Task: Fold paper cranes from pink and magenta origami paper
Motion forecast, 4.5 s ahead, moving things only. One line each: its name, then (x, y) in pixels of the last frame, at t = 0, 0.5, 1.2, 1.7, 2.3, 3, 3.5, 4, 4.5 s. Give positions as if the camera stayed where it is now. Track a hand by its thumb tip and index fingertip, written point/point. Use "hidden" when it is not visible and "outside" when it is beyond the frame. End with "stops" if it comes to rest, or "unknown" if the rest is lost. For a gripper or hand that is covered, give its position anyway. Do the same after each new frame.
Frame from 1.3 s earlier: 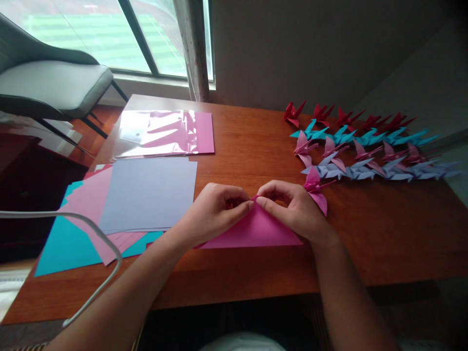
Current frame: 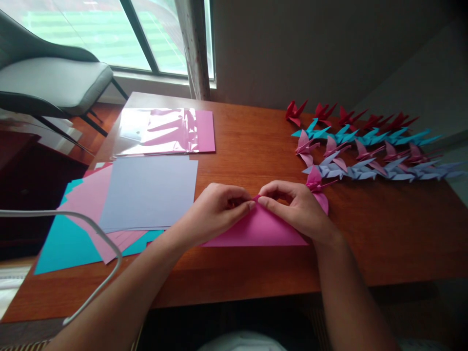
magenta origami paper sheet: (255, 226) (255, 225) (253, 214) (260, 211) (257, 209) (259, 215) (254, 232) stops
left hand: (254, 205)/(255, 214) (253, 204)/(253, 213) (243, 193)/(245, 186) (264, 231)/(261, 209) (257, 230)/(260, 208) (264, 225)/(259, 205) (252, 213)/(249, 222) stops
right hand: (259, 200)/(258, 202) (258, 200)/(257, 202) (259, 194)/(257, 198) (261, 192)/(257, 197) (262, 194)/(259, 197) (261, 195)/(260, 199) (260, 209)/(261, 213) stops

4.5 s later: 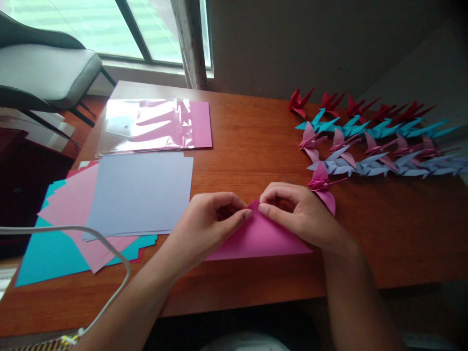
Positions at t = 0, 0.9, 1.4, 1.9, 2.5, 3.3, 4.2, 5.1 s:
magenta origami paper sheet: (257, 236) (257, 237) (258, 237) (257, 239) (258, 242) (253, 225) (254, 220) (253, 219)
left hand: (254, 213)/(250, 222) (253, 212)/(252, 222) (254, 213)/(251, 223) (255, 215)/(252, 225) (255, 217)/(253, 229) (247, 206)/(245, 214) (244, 197)/(245, 202) (248, 199)/(250, 206)
right hand: (260, 208)/(262, 213) (261, 208)/(263, 213) (260, 208)/(262, 213) (259, 207)/(260, 213) (259, 208)/(259, 214) (259, 203)/(256, 208) (259, 200)/(256, 203) (259, 199)/(256, 204)

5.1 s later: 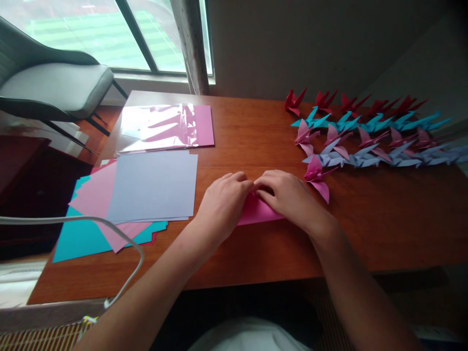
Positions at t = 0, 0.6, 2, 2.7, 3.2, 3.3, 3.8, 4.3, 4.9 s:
magenta origami paper sheet: (252, 209) (256, 208) (263, 209) (263, 207) (259, 201) (259, 201) (249, 209) stops
left hand: (247, 190)/(250, 197) (247, 206)/(254, 197) (254, 219)/(256, 198) (252, 221)/(255, 198) (253, 221)/(254, 199) (254, 220)/(254, 197) (220, 229)/(230, 204) (209, 254)/(226, 223) (269, 272)/(263, 234)
right hand: (257, 190)/(255, 195) (259, 203)/(256, 196) (294, 220)/(286, 196) (292, 236)/(271, 215) (277, 240)/(259, 216) stops

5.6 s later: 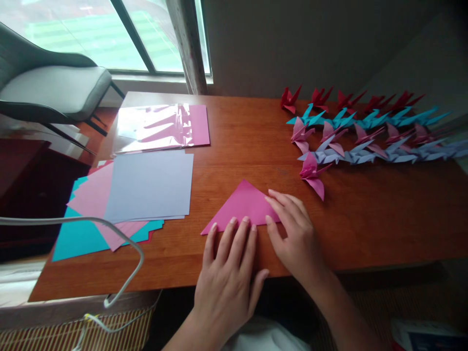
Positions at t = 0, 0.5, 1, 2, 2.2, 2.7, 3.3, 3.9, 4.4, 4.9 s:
magenta origami paper sheet: (246, 206) (246, 207) (251, 216) (252, 209) (252, 209) (251, 205) (241, 206) (242, 213) (241, 216) (243, 212)
left hand: (265, 267)/(257, 228) (261, 255)/(257, 228) (234, 222)/(247, 208) (240, 209)/(241, 200) (239, 207)/(237, 198) (246, 212)/(224, 178) (220, 202)/(216, 211) (223, 205)/(227, 196) (212, 213)/(197, 175) (225, 231)/(237, 225)
right hand: (270, 218)/(264, 198) (262, 199)/(259, 180) (292, 188)/(281, 180) (273, 197)/(271, 206) (272, 197)/(271, 209) (273, 199)/(271, 200) (285, 201)/(286, 198) (277, 222)/(254, 206) (264, 230)/(246, 215) (267, 232)/(252, 222)

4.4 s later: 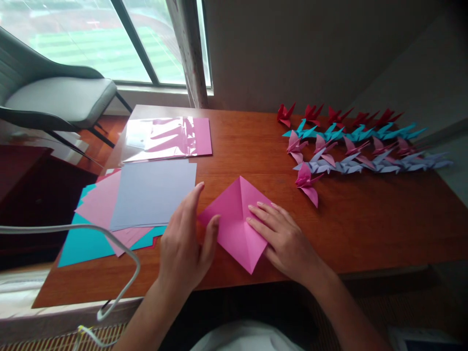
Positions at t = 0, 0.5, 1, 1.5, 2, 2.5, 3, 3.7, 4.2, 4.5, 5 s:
magenta origami paper sheet: (241, 222) (244, 219) (249, 213) (245, 208) (237, 209) (252, 232) (254, 250) (254, 250) (254, 250) (254, 250) (261, 231)
left hand: (216, 219)/(203, 184) (227, 237)/(238, 231) (233, 228)/(241, 198) (264, 248)/(253, 215) (263, 246)/(254, 216) (249, 239)/(249, 215) (255, 221)/(256, 224) (253, 221)/(255, 223) (254, 221)/(256, 222) (254, 221)/(255, 223) (250, 225)/(241, 235)
right hand: (264, 236)/(246, 221) (266, 237)/(252, 228) (268, 217)/(260, 204) (262, 209)/(257, 199) (247, 197)/(247, 196) (246, 209)/(245, 213) (253, 225)/(255, 230) (255, 222)/(254, 228) (256, 222)/(255, 229) (256, 222)/(254, 228) (266, 207)/(265, 213)

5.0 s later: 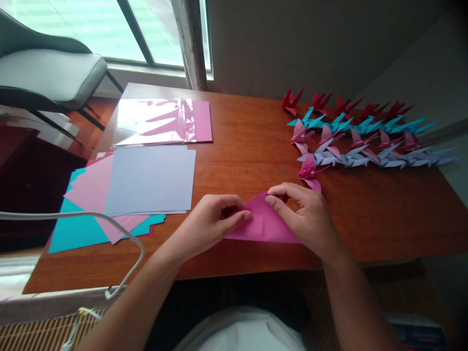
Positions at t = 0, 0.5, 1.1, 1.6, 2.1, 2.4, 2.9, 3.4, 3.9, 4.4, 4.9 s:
magenta origami paper sheet: (263, 221) (257, 216) (258, 219) (258, 219) (259, 219) (260, 218) (259, 217) (259, 215) (257, 218) (253, 210) (250, 206)
left hand: (251, 215)/(242, 225) (245, 210)/(237, 221) (245, 210)/(235, 225) (244, 211)/(235, 225) (244, 211)/(237, 223) (244, 211)/(237, 223) (245, 209)/(240, 219) (242, 208)/(241, 216) (242, 205)/(244, 212) (234, 196)/(237, 201) (234, 193)/(235, 187)
right hand: (268, 197)/(267, 203) (262, 194)/(260, 197) (263, 196)/(261, 199) (263, 196)/(262, 199) (263, 196)/(262, 198) (263, 195)/(262, 197) (263, 194)/(262, 196) (263, 194)/(260, 196) (260, 197)/(260, 200) (255, 189)/(253, 192) (249, 187)/(251, 190)

